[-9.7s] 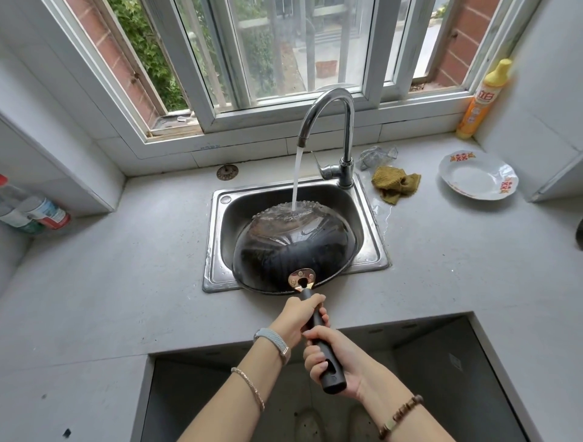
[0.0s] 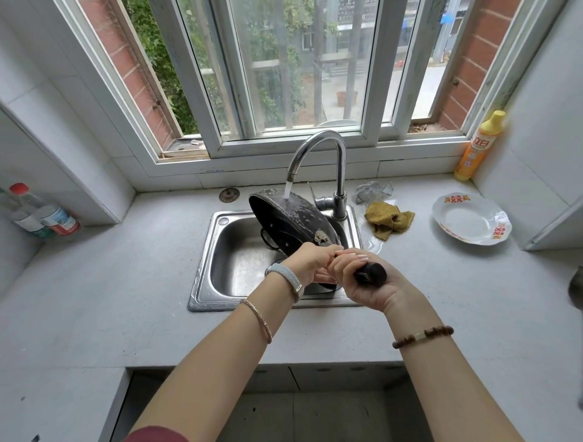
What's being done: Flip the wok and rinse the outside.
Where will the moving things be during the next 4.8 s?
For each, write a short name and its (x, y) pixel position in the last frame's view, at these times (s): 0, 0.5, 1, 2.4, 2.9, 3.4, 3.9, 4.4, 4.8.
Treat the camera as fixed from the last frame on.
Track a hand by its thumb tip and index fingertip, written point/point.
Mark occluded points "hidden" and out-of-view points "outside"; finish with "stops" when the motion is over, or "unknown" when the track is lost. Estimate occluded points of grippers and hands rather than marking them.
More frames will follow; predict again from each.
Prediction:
black wok with long handle: hidden (281, 245) (293, 243) (275, 262) (270, 275) (271, 272) (285, 262) (263, 257) (249, 232)

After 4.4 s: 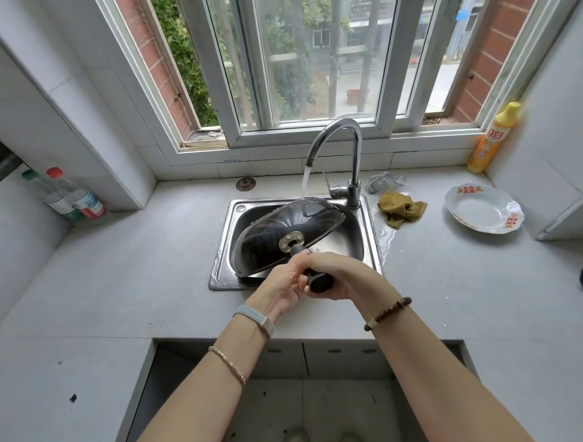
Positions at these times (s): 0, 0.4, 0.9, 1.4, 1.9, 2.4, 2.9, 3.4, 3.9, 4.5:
black wok with long handle: (286, 233) (274, 209) (270, 196) (291, 198) (303, 192) (312, 192) (310, 202) (317, 197) (310, 200) (288, 225)
left hand: (310, 252)/(316, 261) (286, 223)/(293, 227) (289, 205)/(297, 216) (329, 202)/(329, 213) (346, 198)/(347, 206) (368, 206)/(369, 213) (363, 220)/(362, 230) (380, 224)/(374, 222) (360, 223)/(359, 228) (320, 242)/(314, 252)
right hand: (297, 275)/(296, 270) (273, 224)/(273, 235) (282, 201)/(280, 217) (331, 201)/(327, 199) (349, 198)/(349, 198) (368, 209)/(366, 209) (368, 226)/(363, 224) unknown

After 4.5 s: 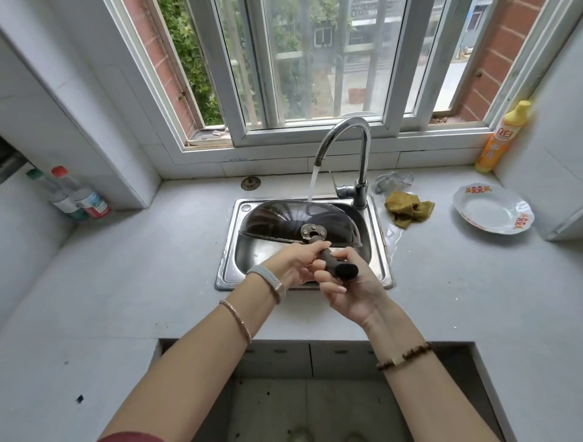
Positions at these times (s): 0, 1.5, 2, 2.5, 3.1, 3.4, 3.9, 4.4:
black wok with long handle: (299, 225) (296, 267) (296, 263) (306, 241) (332, 222) (333, 222) (309, 240) (298, 253)
left hand: (330, 243)/(325, 253) (323, 329)/(327, 339) (332, 323)/(331, 332) (350, 313)/(339, 325) (366, 300)/(350, 304) (367, 299)/(351, 304) (352, 306)/(339, 322) (338, 309)/(338, 321)
right hand: (327, 254)/(318, 255) (303, 350)/(306, 355) (312, 350)/(315, 352) (326, 331)/(335, 345) (351, 313)/(358, 329) (352, 311)/(360, 328) (328, 326)/(332, 333) (321, 334)/(322, 331)

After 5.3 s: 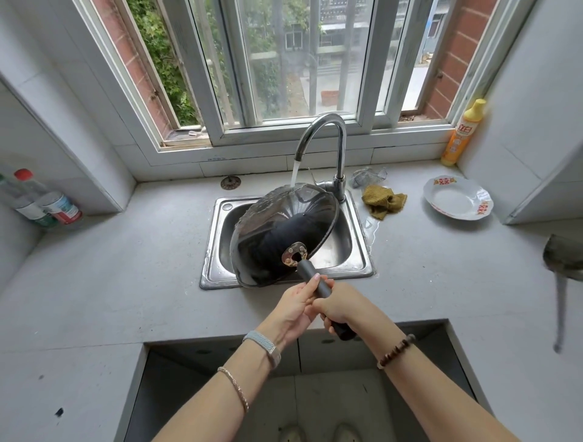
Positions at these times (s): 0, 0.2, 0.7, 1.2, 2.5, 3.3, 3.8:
black wok with long handle: (283, 235) (279, 233) (272, 229) (272, 229) (284, 245) (270, 246) (271, 255)
left hand: (320, 276)/(329, 279) (313, 271)/(323, 272) (299, 266)/(315, 267) (301, 267)/(317, 268) (307, 289)/(314, 299) (284, 301)/(289, 313) (279, 315)/(286, 323)
right hand: (313, 306)/(315, 297) (313, 298)/(317, 288) (304, 301)/(310, 265) (306, 303)/(311, 269) (295, 314)/(296, 315) (264, 323)/(262, 329) (261, 337)/(261, 341)

